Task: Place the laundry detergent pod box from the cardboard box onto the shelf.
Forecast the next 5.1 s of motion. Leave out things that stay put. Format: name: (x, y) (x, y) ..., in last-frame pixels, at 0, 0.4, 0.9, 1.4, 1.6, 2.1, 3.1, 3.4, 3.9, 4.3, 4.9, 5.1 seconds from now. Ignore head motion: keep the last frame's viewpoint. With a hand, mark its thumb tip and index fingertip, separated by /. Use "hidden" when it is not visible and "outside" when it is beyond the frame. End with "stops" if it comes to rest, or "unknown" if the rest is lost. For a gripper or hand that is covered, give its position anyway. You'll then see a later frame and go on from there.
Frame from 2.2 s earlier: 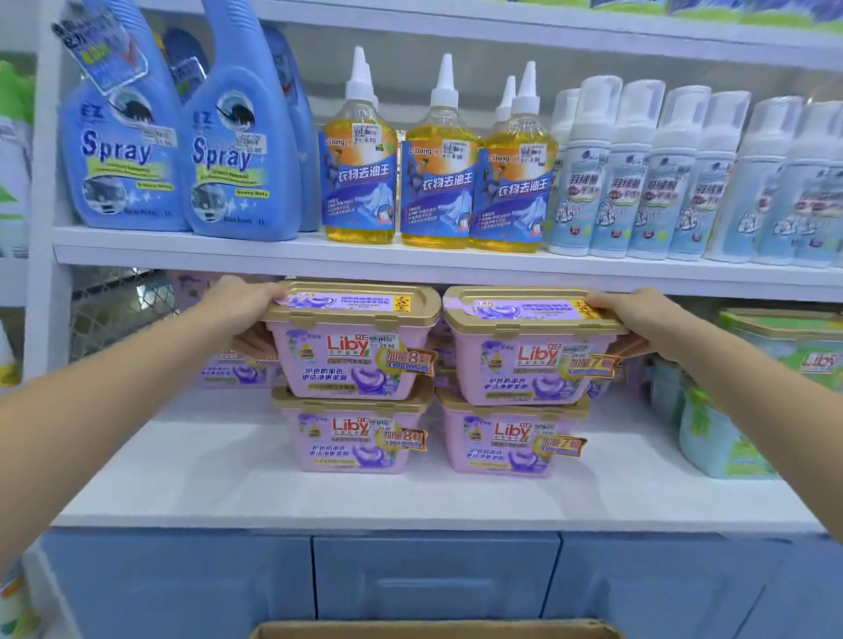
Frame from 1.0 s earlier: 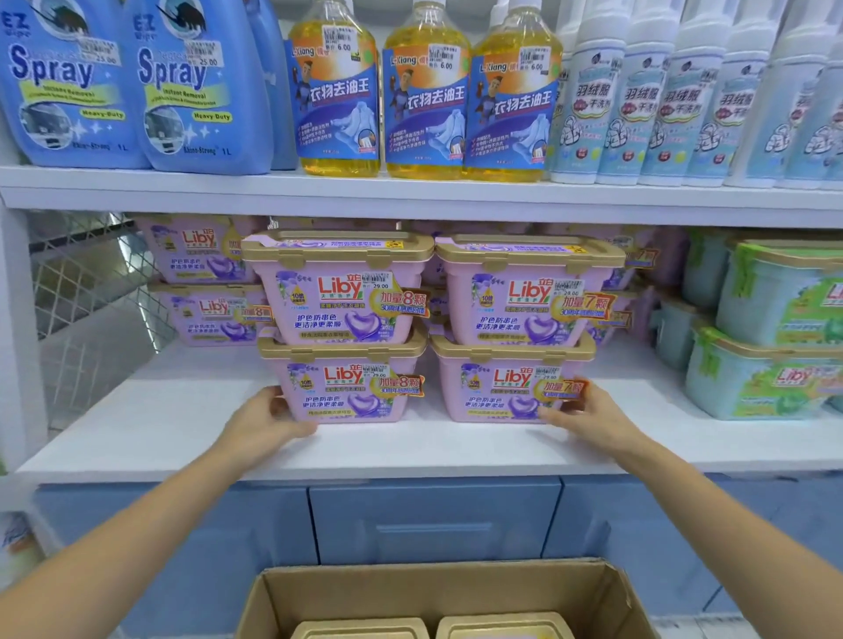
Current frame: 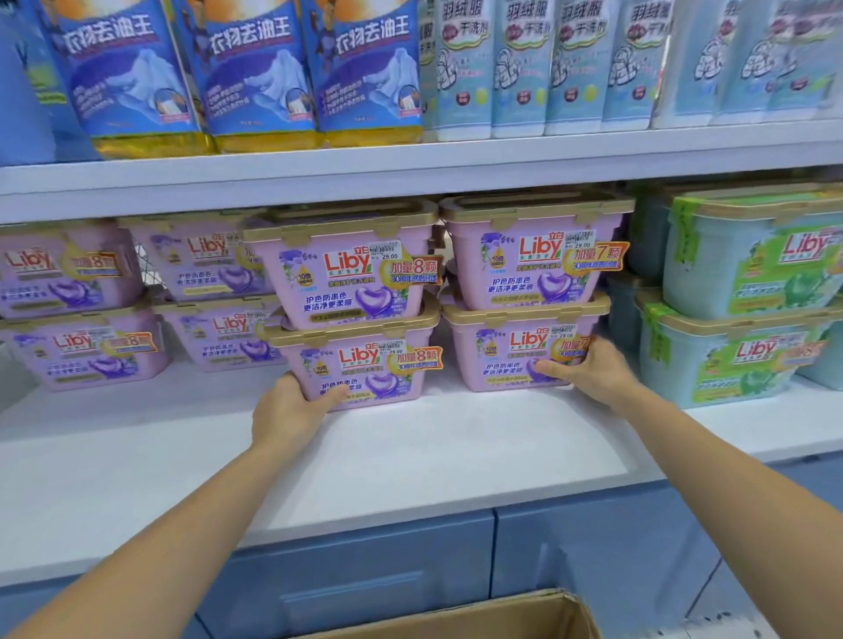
purple Liby detergent pod box: (345, 267) (371, 258) (377, 255) (361, 272) stops
purple Liby detergent pod box: (536, 250) (553, 244) stops
purple Liby detergent pod box: (358, 361) (382, 349) (385, 348) (374, 343) stops
purple Liby detergent pod box: (524, 344) (540, 335) (543, 333) (554, 320) stops
purple Liby detergent pod box: outside outside outside outside outside outside outside outside (107, 620) (155, 450) (202, 431) (200, 434)
purple Liby detergent pod box: outside outside outside outside outside outside outside outside (488, 470) (453, 389) (438, 397) (439, 400)
left hand: (343, 381)/(317, 383) (367, 369)/(341, 372) (368, 377)/(338, 380) (308, 464)/(274, 408) (240, 595)/(212, 511) outside outside outside outside (40, 423)/(42, 461) (105, 391)/(114, 424) (101, 389)/(115, 421)
right hand: (526, 362)/(549, 345) (550, 353)/(562, 332) (563, 358)/(580, 341) (573, 438)/(600, 388) (555, 538)/(570, 456) outside outside outside (565, 422)/(578, 458) (516, 348)/(527, 374) (492, 346)/(508, 385) (500, 339)/(506, 386)

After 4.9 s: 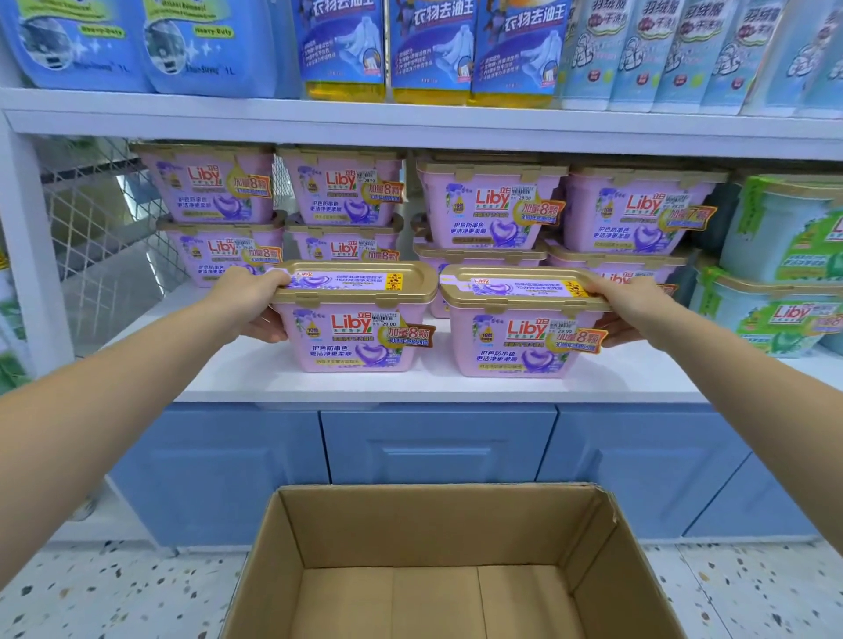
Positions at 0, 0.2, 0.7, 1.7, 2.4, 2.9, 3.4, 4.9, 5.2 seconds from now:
purple Liby detergent pod box: (522, 320) (523, 322) (519, 337) stops
purple Liby detergent pod box: outside outside outside outside outside (332, 501) (326, 234) (346, 231) (347, 230)
purple Liby detergent pod box: outside outside outside outside outside (593, 505) (603, 238) (547, 239) (551, 237)
left hand: (291, 276)/(288, 304) (291, 274)/(289, 302) (285, 465)/(287, 478) outside outside (246, 482)/(247, 516) (223, 168)/(222, 204) (302, 362)/(279, 337) (346, 350)/(306, 331)
right hand: (580, 280)/(588, 311) (588, 275)/(586, 311) (614, 466)/(602, 481) outside outside (663, 459)/(693, 518) (686, 170)/(712, 199) (582, 341)/(590, 313) (539, 359)/(559, 351)

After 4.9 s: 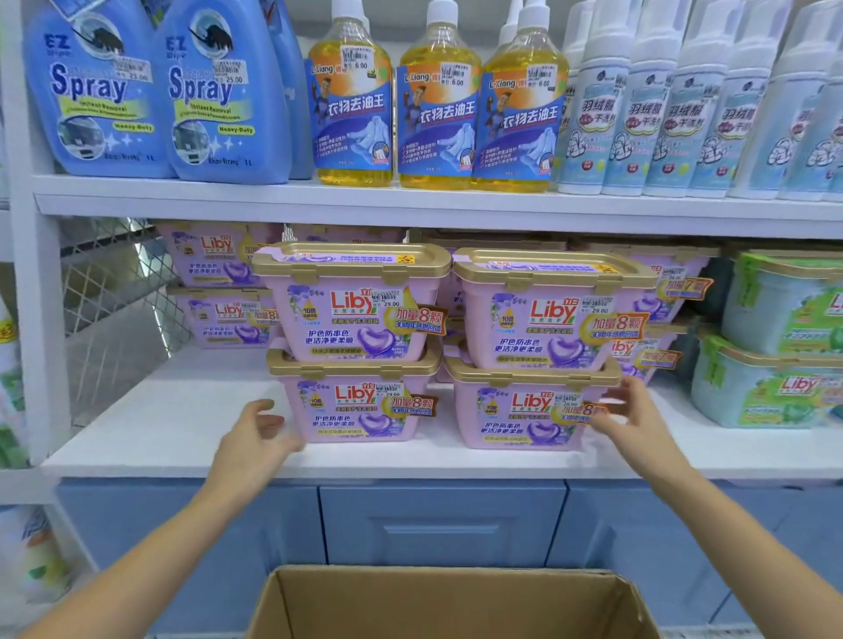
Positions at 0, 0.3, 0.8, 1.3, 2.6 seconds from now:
purple Liby detergent pod box: (353, 397) (354, 396) (291, 388) (196, 360) (217, 342)
purple Liby detergent pod box: (527, 403) (530, 403) (470, 399) (361, 364) (368, 345)
purple Liby detergent pod box: (352, 302) (353, 301) (288, 295) (181, 276) (205, 264)
purple Liby detergent pod box: (549, 310) (553, 309) (484, 303) (361, 281) (367, 268)
left hand: (304, 436)/(281, 407) (348, 421)/(308, 399) (276, 408)/(242, 395) (186, 385)/(157, 364) (208, 362)/(186, 355)
right hand: (588, 414)/(595, 384) (546, 432)/(567, 425) (475, 427)/(494, 426) (358, 390)/(378, 385) (369, 367)/(386, 363)

